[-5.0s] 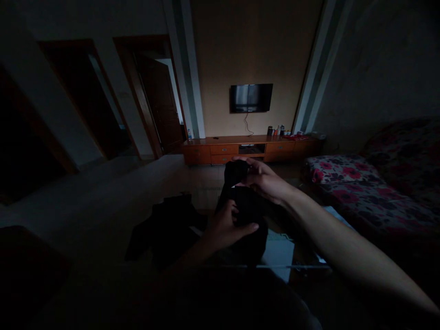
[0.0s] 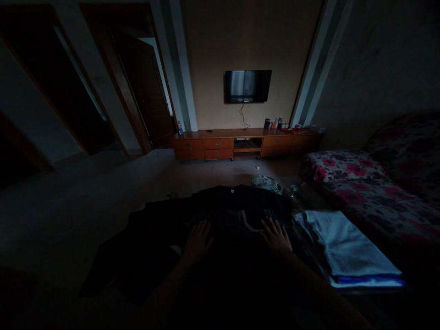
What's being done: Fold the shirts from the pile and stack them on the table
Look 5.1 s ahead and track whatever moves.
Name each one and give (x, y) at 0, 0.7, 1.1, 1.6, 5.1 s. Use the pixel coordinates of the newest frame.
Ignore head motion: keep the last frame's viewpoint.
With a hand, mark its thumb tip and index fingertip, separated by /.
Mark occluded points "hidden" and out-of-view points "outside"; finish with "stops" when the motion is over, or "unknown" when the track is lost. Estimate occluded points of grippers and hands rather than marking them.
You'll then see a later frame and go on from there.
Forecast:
left hand: (212, 239)/(210, 224) (181, 216)/(176, 219) (183, 213)/(180, 214) (176, 206)/(175, 200) (212, 224)/(209, 211)

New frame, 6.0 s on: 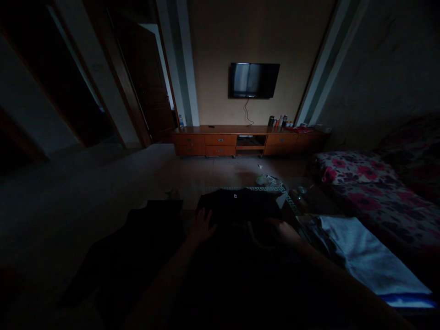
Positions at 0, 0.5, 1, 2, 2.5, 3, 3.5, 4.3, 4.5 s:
black T-shirt with gray graphic: (244, 261) (241, 255) (242, 254) (249, 278) (257, 301) (262, 310) (266, 293) (242, 240) (240, 241)
left hand: (216, 224)/(210, 211) (211, 211)/(206, 201) (213, 207)/(205, 197) (186, 315)/(186, 308) outside/(188, 327) unknown
right hand: (272, 230)/(263, 223) (265, 211)/(265, 200) (262, 207)/(265, 198) outside outside outside/(391, 315) outside/(398, 311) (296, 222)/(295, 219) (277, 203)/(277, 197)

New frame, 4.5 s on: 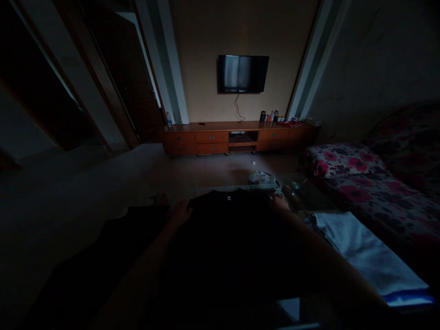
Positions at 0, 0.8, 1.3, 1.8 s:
black T-shirt with gray graphic: (232, 246) (235, 260) stops
right hand: (271, 202)/(270, 195) (293, 239)/(288, 234) (277, 242)/(270, 236) (240, 249)/(244, 225)

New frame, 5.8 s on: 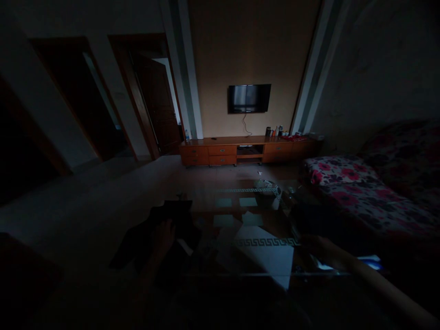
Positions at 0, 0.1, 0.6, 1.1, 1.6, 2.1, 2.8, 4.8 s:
black T-shirt with red slogan: (172, 238) (172, 238) (235, 225) (225, 229) (232, 212) (241, 221) (235, 218) (237, 217)
left hand: (173, 225)/(172, 221) (175, 206)/(174, 202) (208, 194)/(209, 184) (184, 194)/(188, 193) (177, 191)/(180, 194) unknown
right hand: (302, 246)/(302, 248) (297, 245)/(298, 247) (247, 228)/(246, 214) (276, 196)/(278, 201) (291, 169)/(291, 174) (272, 153)/(275, 160) (262, 155)/(276, 162) (406, 125)/(429, 135)

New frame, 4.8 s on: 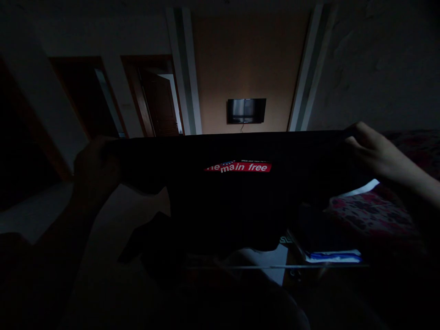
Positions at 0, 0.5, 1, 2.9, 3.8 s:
black T-shirt with red slogan: (230, 197) (233, 213) (228, 221) (234, 239) (238, 238)
left hand: (116, 156)/(121, 143) (140, 172)/(142, 167) (202, 184)/(199, 176) (218, 217)/(216, 211) (216, 215)/(215, 207)
right hand: (338, 137)/(351, 144) (319, 158)/(319, 160) (255, 173)/(260, 171) (258, 236)/(259, 225) unknown

